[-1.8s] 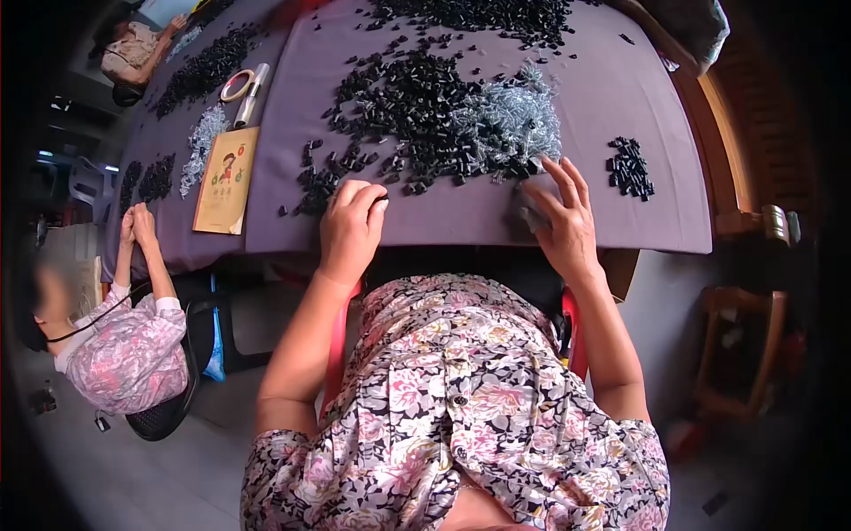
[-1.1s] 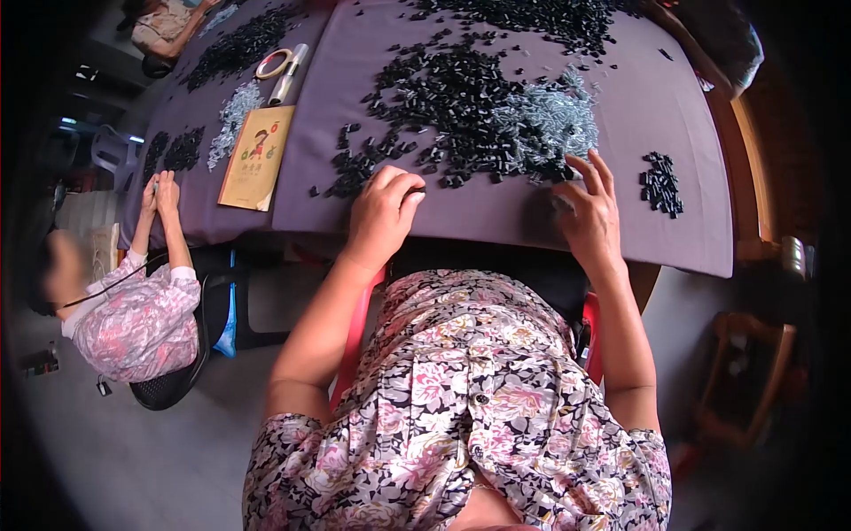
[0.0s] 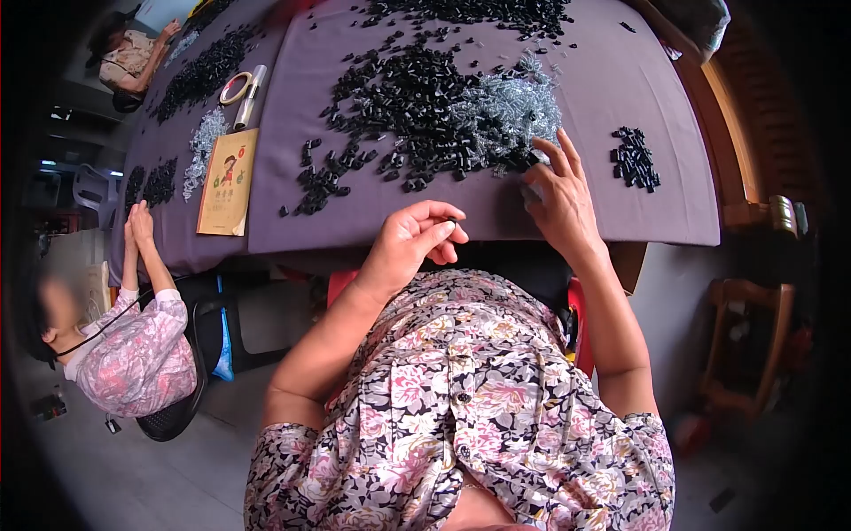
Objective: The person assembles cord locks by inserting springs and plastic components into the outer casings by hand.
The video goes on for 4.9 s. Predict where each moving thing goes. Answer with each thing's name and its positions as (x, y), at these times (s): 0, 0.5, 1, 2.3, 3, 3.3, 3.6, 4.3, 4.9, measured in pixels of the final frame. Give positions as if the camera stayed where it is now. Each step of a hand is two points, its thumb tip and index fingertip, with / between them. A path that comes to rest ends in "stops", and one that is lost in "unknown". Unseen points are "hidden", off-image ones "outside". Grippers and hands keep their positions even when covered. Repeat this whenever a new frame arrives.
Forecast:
black cord lock casing: (453, 222) (449, 209) (476, 213) (433, 259) (387, 232) (378, 216) (375, 208) (447, 217) (454, 221)
left hand: (449, 225)/(461, 219) (443, 211)/(447, 206) (470, 216)/(475, 204) (427, 262)/(434, 251) (374, 234)/(384, 225) (365, 223)/(376, 211) (364, 217)/(370, 204) (434, 220)/(442, 208) (446, 225)/(451, 215)
right hand: (535, 200)/(532, 181) (529, 204)/(526, 186) (506, 224)/(499, 204) (452, 261)/(437, 242) (387, 144)/(384, 146) (389, 162)/(383, 159) (399, 166)/(391, 155) (475, 221)/(452, 203) (467, 221)/(462, 211)

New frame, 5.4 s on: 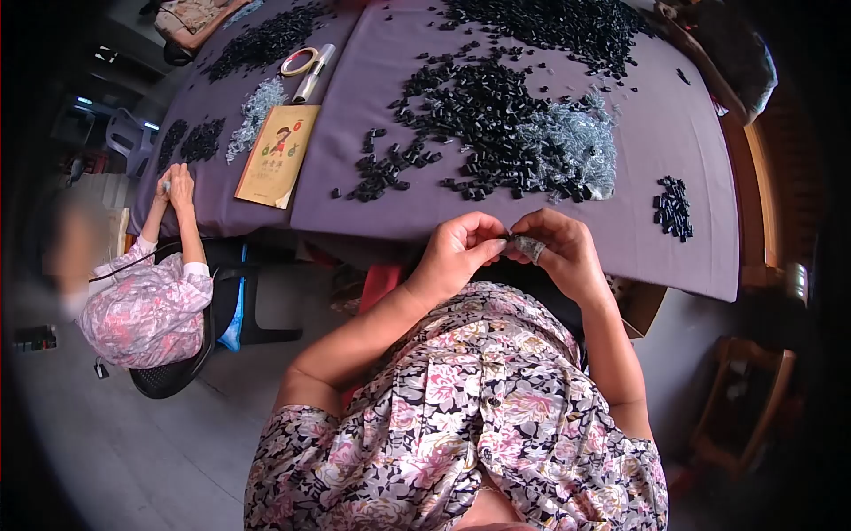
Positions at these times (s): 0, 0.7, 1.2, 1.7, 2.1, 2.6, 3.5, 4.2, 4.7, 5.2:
left hand: (503, 243)/(505, 234) (506, 249)/(509, 240) (508, 253)/(512, 245) (509, 249)/(512, 241) (513, 246)/(515, 239) (505, 232)/(509, 229) (503, 232)/(521, 235) (508, 234)/(516, 245) (494, 224)/(509, 240) (339, 171)/(326, 161)
right hand: (522, 246)/(517, 233) (534, 254)/(521, 238) (529, 255)/(522, 244) (530, 256)/(520, 243) (531, 253)/(521, 240) (526, 254)/(519, 216) (505, 257)/(510, 232) (499, 264)/(510, 223) (548, 234)/(554, 213) (655, 225)/(664, 201)

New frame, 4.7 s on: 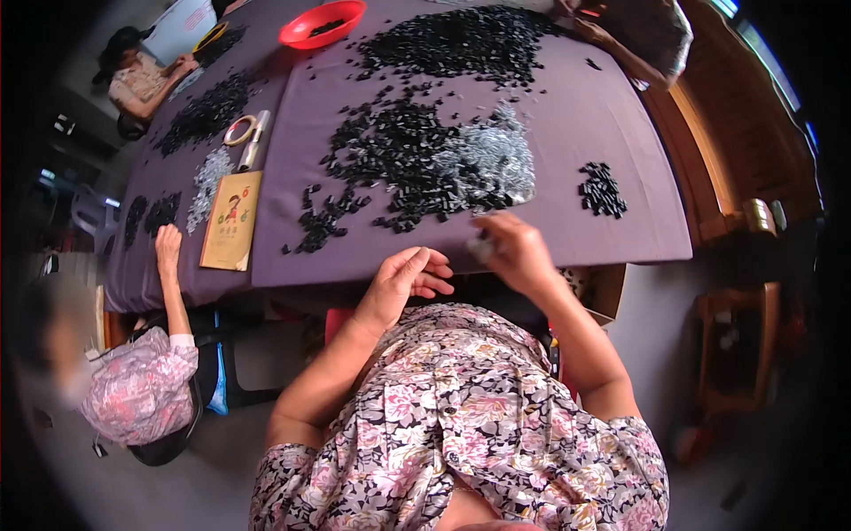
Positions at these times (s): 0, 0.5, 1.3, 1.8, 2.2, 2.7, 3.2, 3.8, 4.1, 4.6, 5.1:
heap of black plastic parts: (398, 153) (398, 153) (398, 153) (398, 153) (398, 153) (398, 153) (398, 153) (410, 162) (419, 167) (423, 168) (451, 164)
left hand: (422, 250)/(441, 261) (285, 230)/(273, 222) (361, 202)/(349, 185) (351, 204)/(341, 191) (341, 199)/(337, 193) (332, 159)/(324, 151) (388, 172)/(381, 160) (387, 127)/(358, 114) (426, 134)/(399, 118) (445, 138)/(443, 118) (475, 142)/(474, 122)
right hand: (475, 247)/(477, 226) (585, 210)/(588, 186) (582, 210)/(583, 196) (582, 210)/(582, 194) (583, 213)/(583, 195) (583, 214)/(584, 195) (582, 214)/(583, 194) (582, 212)/(583, 195) (568, 210)/(570, 189) (443, 213)/(430, 195) (470, 206)/(457, 188)

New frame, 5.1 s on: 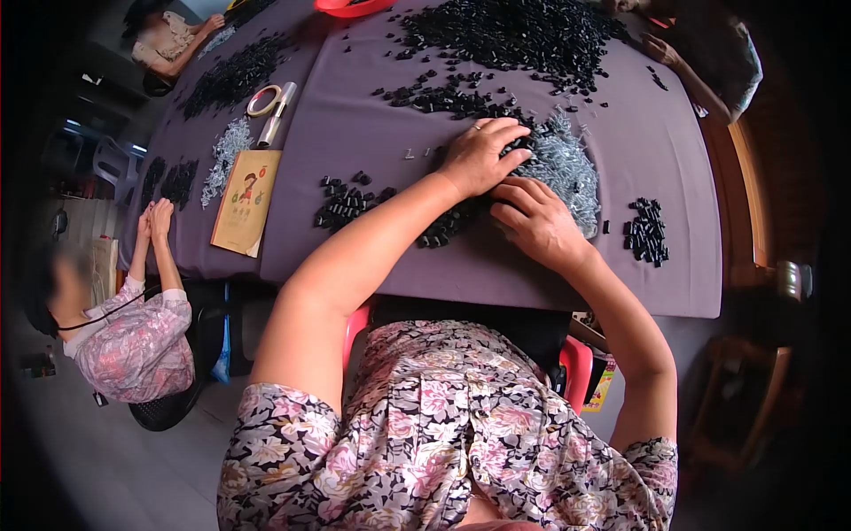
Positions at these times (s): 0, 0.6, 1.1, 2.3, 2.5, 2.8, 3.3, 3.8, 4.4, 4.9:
black cord lock casing: hidden hidden hidden hidden hidden hidden hidden hidden (431, 203) (441, 255)
heap of black plastic parts: (495, 179) (506, 165) (513, 162) (519, 161) (502, 161) (505, 169) stops
left hand: (525, 154)/(526, 131) (412, 81)/(399, 72) (500, 114)/(482, 96) (496, 138)/(499, 122) (441, 128)/(440, 107) (400, 201)/(403, 185) (465, 175)/(467, 167) (443, 171)/(446, 158) (427, 209)/(428, 205) (435, 265)/(441, 258)
right hand: (508, 229)/(497, 209) (431, 266)/(421, 247) (463, 245)/(456, 224) (471, 222)/(466, 207) (496, 249)/(489, 223) (502, 273)/(496, 256) (518, 273)/(509, 252) (521, 272)/(516, 251) (463, 242)/(466, 209) (461, 275)/(448, 245)

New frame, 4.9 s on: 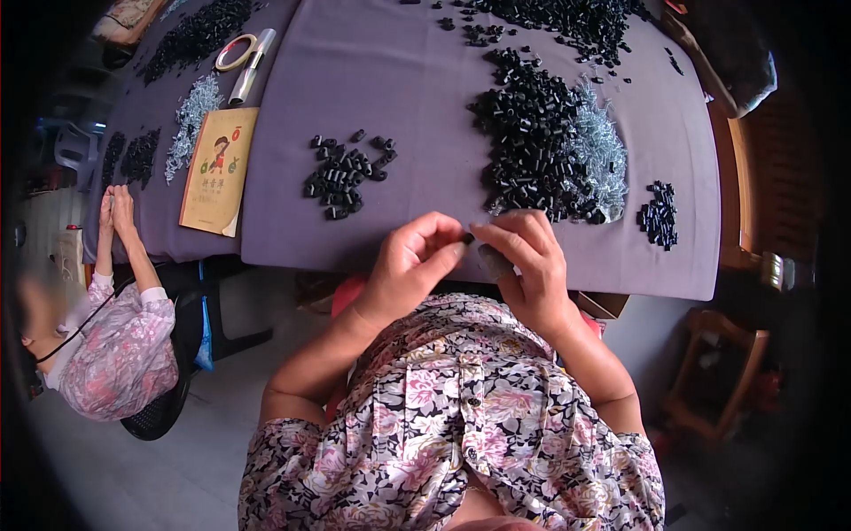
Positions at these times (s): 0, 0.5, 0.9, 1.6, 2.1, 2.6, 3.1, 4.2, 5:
black cord lock casing: (468, 238) (469, 270) (467, 250) (473, 248) (475, 250) (474, 250) (479, 254) (469, 247) (469, 246)
left hand: (460, 248)/(464, 239) (466, 275)/(467, 270) (462, 254)/(467, 247) (471, 254)/(475, 244) (474, 254)/(478, 246) (473, 256)/(478, 247) (471, 260)/(475, 253) (463, 251)/(468, 246) (463, 252)/(467, 246)
right hand: (490, 261)/(480, 229) (537, 252)/(536, 234) (511, 231)/(503, 202) (486, 254)/(483, 245) (488, 253)/(483, 246) (485, 255)/(479, 247) (498, 265)/(495, 252) (516, 158)/(519, 156) (504, 147)/(502, 149)

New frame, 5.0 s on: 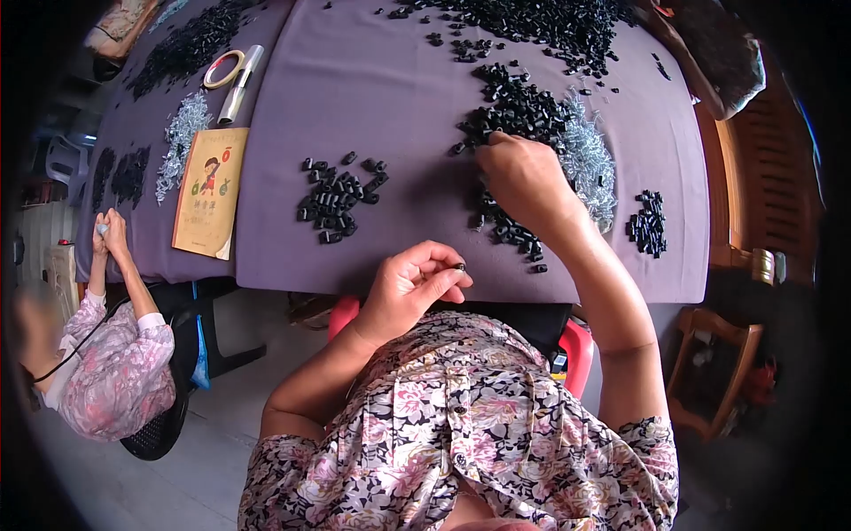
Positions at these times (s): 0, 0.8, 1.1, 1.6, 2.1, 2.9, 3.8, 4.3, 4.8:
right hand: (493, 166)/(491, 168) (510, 164)/(495, 146) (490, 186)/(489, 175) (517, 220)/(510, 208) (503, 203)/(504, 197) (503, 198)/(499, 191) (495, 211)/(487, 197) (499, 255)/(480, 235) (489, 275)/(477, 255)

